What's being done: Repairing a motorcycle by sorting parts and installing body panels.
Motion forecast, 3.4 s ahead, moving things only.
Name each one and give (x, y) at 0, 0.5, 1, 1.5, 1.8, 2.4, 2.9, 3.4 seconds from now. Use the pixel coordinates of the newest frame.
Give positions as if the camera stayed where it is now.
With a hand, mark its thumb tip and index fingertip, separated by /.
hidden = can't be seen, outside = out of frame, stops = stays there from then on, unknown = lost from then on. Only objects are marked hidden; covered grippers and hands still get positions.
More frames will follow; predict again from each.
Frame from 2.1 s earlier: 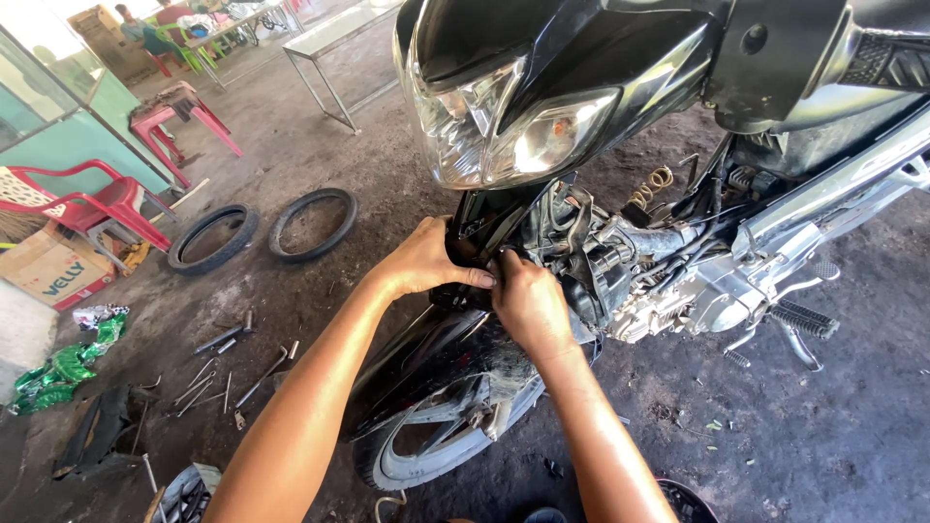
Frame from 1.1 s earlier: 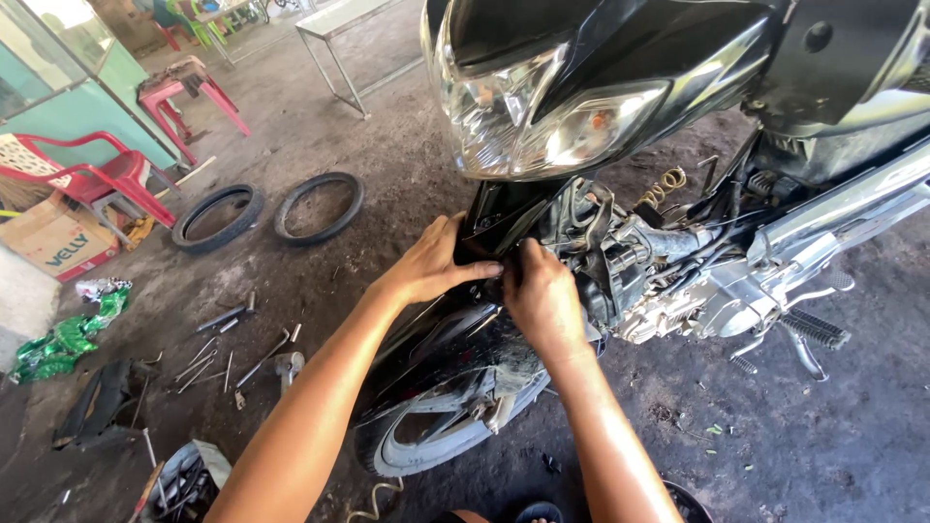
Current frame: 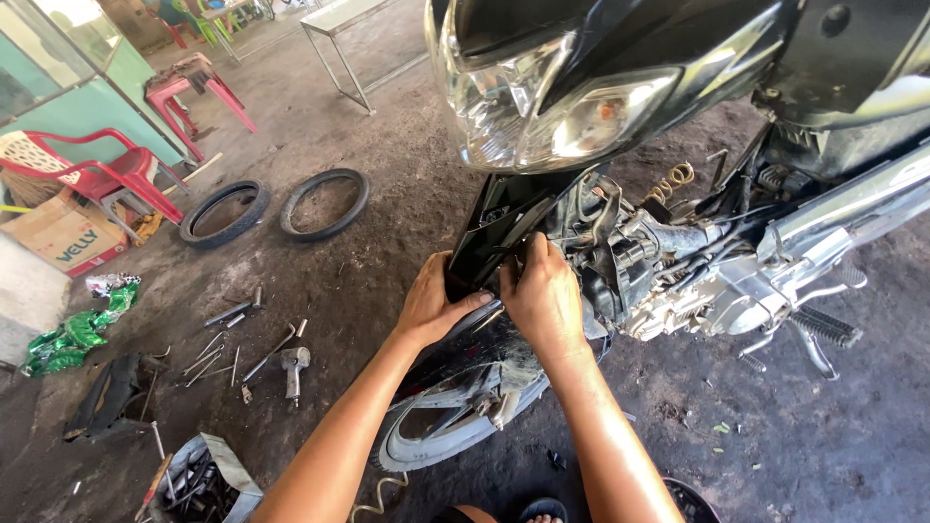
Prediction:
right hand: (509, 261)/(530, 258) (517, 256)/(528, 262) (519, 250)/(522, 267) (516, 255)/(527, 266) (518, 254)/(523, 264) (517, 261)/(525, 264) (508, 276)/(522, 277) (516, 267)/(525, 273)

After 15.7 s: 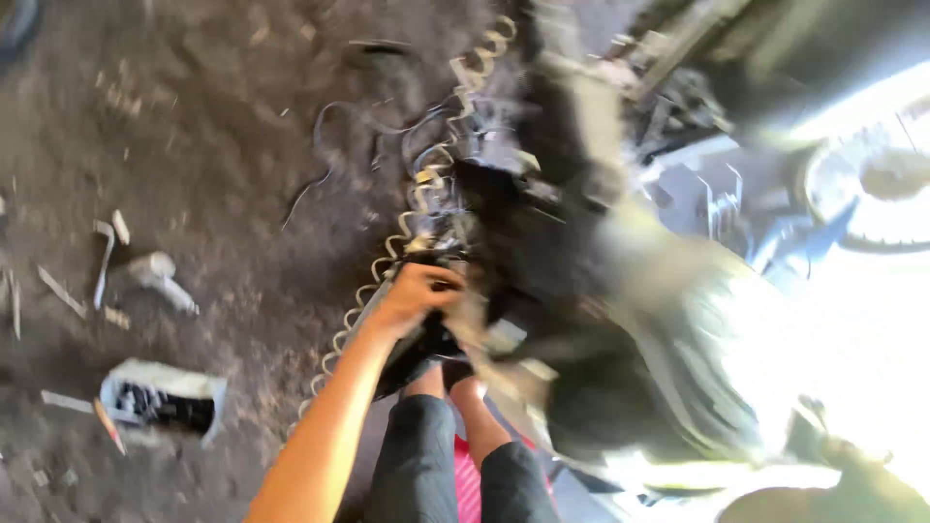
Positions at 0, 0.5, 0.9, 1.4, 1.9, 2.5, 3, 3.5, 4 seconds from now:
black handlebar cowl with headlight: (668, 363) (668, 363) (670, 352) hidden hidden hidden outside outside (866, 359)
left hand: (446, 300)/(452, 284) (415, 289)/(427, 264) (437, 287)/(440, 240) (569, 416)/(502, 295) (567, 393)/(487, 286) (549, 373)/(476, 281) (522, 316)/(504, 283) (537, 331)/(504, 284) (573, 406)/(456, 314)

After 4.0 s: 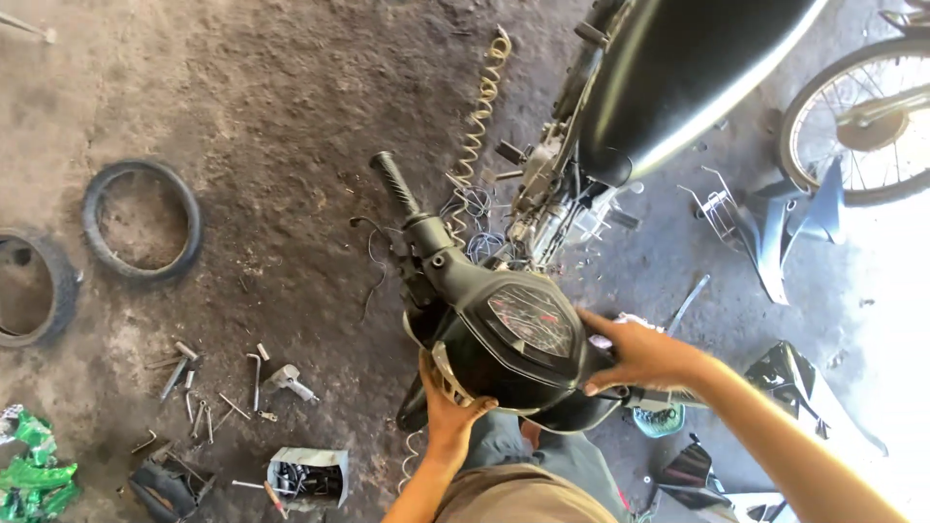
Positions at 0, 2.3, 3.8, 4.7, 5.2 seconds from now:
black handlebar cowl with headlight: (511, 349) hidden hidden (390, 188) (390, 188)
left hand: (495, 404)/(426, 349) (302, 456)/(305, 452) (375, 461)/(381, 454) (299, 420)/(291, 409) (250, 374)/(245, 373)
right hand: (580, 392)/(566, 302) (400, 303)/(399, 294) outside/(202, 521) outside outside

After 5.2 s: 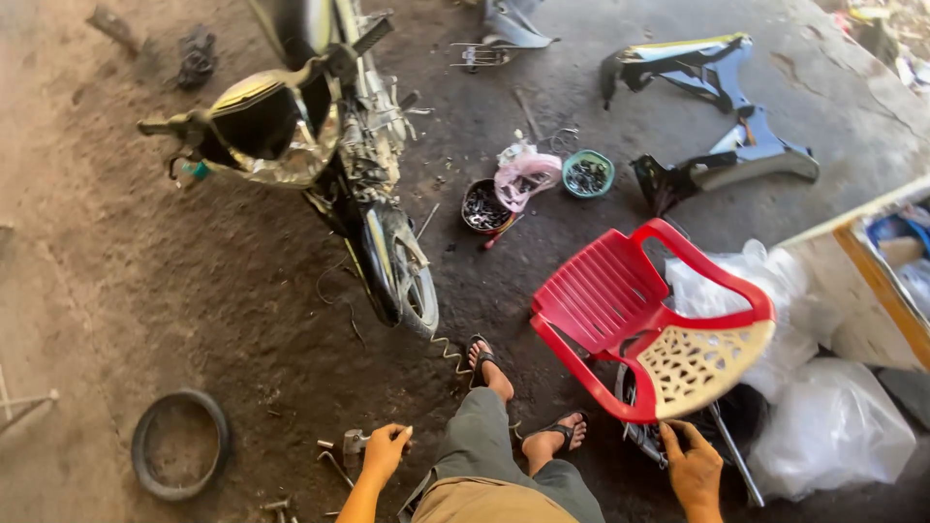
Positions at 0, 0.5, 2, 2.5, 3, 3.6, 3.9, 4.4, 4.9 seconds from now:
metal T-handle socket wrench: (427, 221) (427, 221) (427, 221) (445, 226) (438, 189) (460, 221) (472, 243) (356, 266) (313, 311)
black handlebar cowl with headlight: (269, 128) (269, 128) hidden hidden (282, 81) (255, 68) (241, 103) (249, 123) (249, 123)
left hand: (411, 428)/(411, 436) (342, 257)/(343, 258) unknown
right hand: (664, 427)/(668, 423) (555, 306)/(557, 306) (455, 218)/(451, 216) (464, 216)/(465, 216) (453, 193)/(457, 194) (490, 178)/(485, 195) (495, 202)/(502, 199) (395, 219)/(401, 222) (351, 284)/(365, 282)

